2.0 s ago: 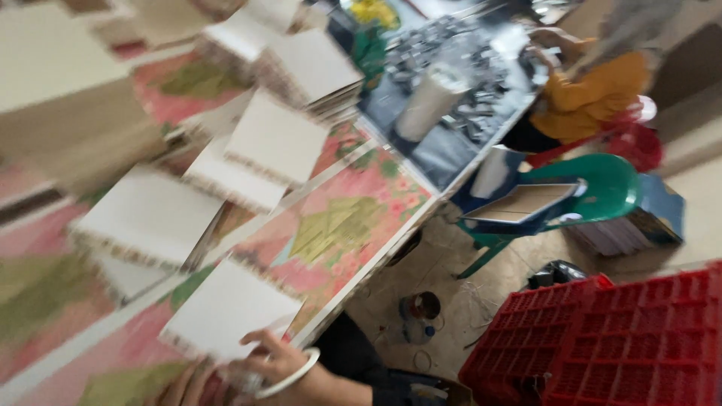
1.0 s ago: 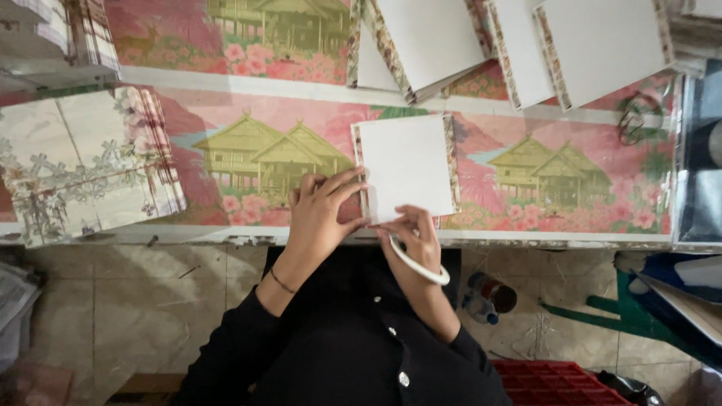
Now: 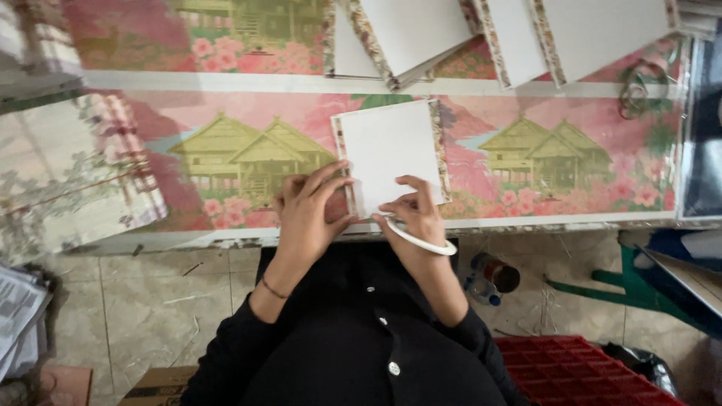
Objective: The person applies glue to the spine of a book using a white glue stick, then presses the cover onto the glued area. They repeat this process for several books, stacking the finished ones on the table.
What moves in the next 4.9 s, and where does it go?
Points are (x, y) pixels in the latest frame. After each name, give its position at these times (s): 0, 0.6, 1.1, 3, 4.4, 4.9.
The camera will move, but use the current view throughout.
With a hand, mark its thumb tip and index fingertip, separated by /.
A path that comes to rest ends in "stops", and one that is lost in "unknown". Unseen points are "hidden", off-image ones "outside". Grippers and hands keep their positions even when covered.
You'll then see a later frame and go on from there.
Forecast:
white tape roll: (419, 236) (490, 217) (455, 236) (392, 254) (408, 235) (486, 216)
white card with floral edges: (390, 157) (390, 157) (384, 166) (378, 165) (380, 157) (379, 157)
left hand: (355, 220)/(351, 182) (355, 219)/(352, 183) (331, 209)/(325, 174) unknown
right hand: (380, 214)/(384, 210) (448, 199)/(454, 196) (427, 222)/(436, 218) (362, 236)/(358, 224) (364, 215)/(372, 214) (430, 196)/(437, 192)

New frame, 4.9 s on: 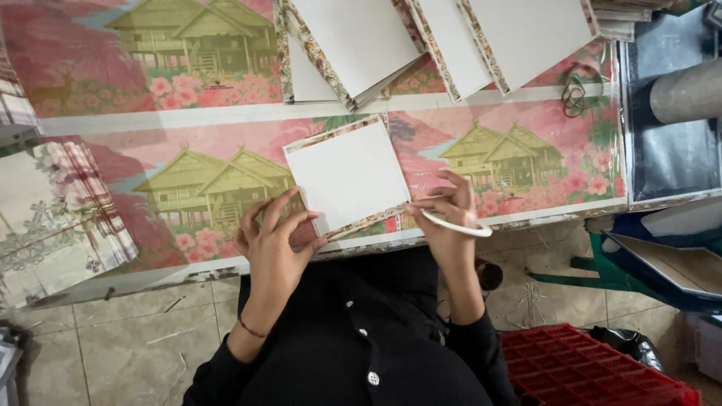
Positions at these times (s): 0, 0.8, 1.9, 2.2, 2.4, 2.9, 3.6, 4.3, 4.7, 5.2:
white tape roll: (456, 223) (429, 239) (459, 285) (496, 254) (559, 180) (506, 173) (501, 97) (519, 22) (517, 133) (407, 252)
white card with floral edges: (347, 177) (343, 174) (381, 236) (419, 202) (503, 95) (510, 18) (514, 7) (496, 7) (504, 13) (504, 13)
white card with floral edges: (355, 38) (355, 38) (355, 38) (355, 38) (355, 38) (355, 38) (338, 132) (336, 179) (342, 183) (351, 197)
left hand: (324, 239)/(314, 218) (335, 225)/(320, 198) (394, 292)/(413, 254) (399, 280)/(399, 238) (379, 250)/(375, 216) (367, 146)/(365, 107) (327, 192)/(338, 170) (329, 231)/(332, 215) (338, 236)/(338, 218) (356, 248)/(352, 220)
right hand: (400, 209)/(407, 205) (396, 214)/(403, 213) (424, 261)/(439, 242) (467, 223)/(494, 204) (538, 134)/(545, 126) (471, 143)/(528, 115) (462, 62)/(499, 26) outside (480, 74)/(493, 72) (360, 234)/(357, 230)

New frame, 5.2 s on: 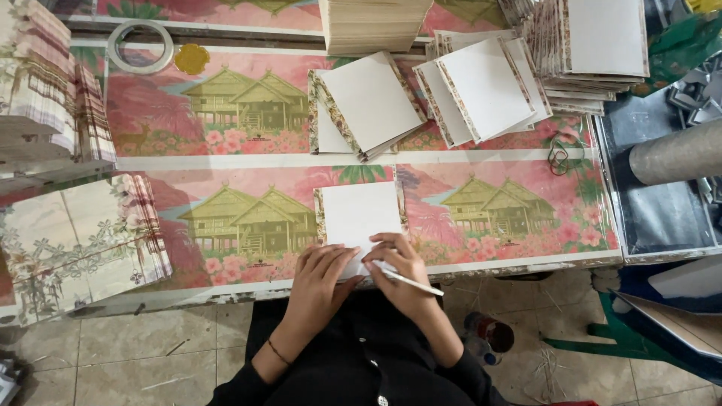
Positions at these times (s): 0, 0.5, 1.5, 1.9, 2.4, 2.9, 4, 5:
white tape roll: (410, 281) (405, 287) (409, 289) (407, 291) (417, 285) (384, 292) (381, 293) (444, 287)
left hand: (363, 276)/(360, 249) (359, 271)/(355, 268) (357, 271)/(355, 268) (350, 268)/(349, 259) (326, 256)/(322, 251) (325, 271)/(322, 257) (332, 276)/(325, 256) (328, 270)/(317, 253)
right hand: (367, 263)/(364, 259) (363, 267)/(360, 265) (368, 266)/(366, 258) (366, 268)/(367, 268) (376, 261)/(382, 261) (341, 275)/(348, 274) (340, 271)/(345, 273) (414, 265)/(418, 264)

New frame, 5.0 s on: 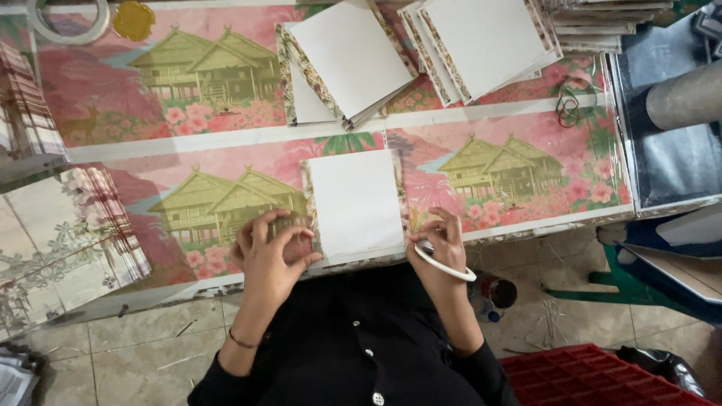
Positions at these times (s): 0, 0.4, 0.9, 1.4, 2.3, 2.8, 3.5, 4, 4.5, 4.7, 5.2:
white tape roll: (443, 262) (420, 276) (386, 276) (374, 281) (383, 259) (432, 238) (447, 229) (392, 277) (376, 276) (379, 275) (379, 256)
white card with floral edges: (355, 205) (371, 190) (354, 192) (348, 188) (348, 187) (349, 187) (348, 189) (347, 203) (334, 187) stops
left hand: (319, 254)/(305, 237) (311, 231)/(317, 209) (285, 193)/(254, 170) (329, 243)/(322, 225) (329, 253)/(322, 227) (337, 250)/(320, 227) (337, 250)/(320, 228) (317, 246)/(298, 224) (325, 251)/(313, 232) stops
right hand: (410, 240)/(414, 239) (386, 255)/(393, 256) (339, 264)/(351, 257) (325, 270)/(326, 242) (341, 243)/(348, 242) (388, 225)/(390, 220) (415, 211)/(419, 209) (353, 269)/(359, 268) (332, 265)/(329, 248) (338, 255)/(338, 249) (337, 243)/(343, 241)

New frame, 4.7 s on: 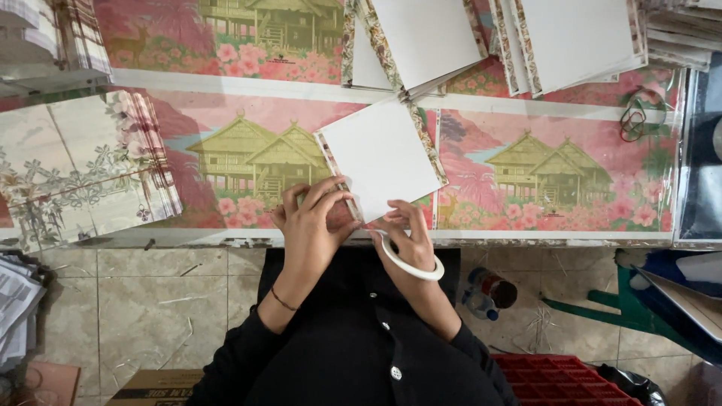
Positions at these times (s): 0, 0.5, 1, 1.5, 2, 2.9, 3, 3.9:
white tape roll: (411, 256) (412, 237) (438, 222) (488, 197) (481, 198) (397, 248) (400, 246) (418, 239)
left hand: (358, 223)/(348, 199) (361, 223)/(349, 199) (362, 223)/(346, 200) (364, 222)/(345, 198) (366, 222)/(348, 197) (351, 212)/(345, 196) (350, 207)/(344, 195) (363, 230)/(348, 196)
right hand: (372, 229)/(373, 223) (371, 216)/(377, 215) (392, 208)/(402, 192) (450, 178)/(457, 175) (448, 181)/(453, 178) (363, 229)/(366, 229) (360, 229)/(363, 219) (381, 219)/(383, 220)

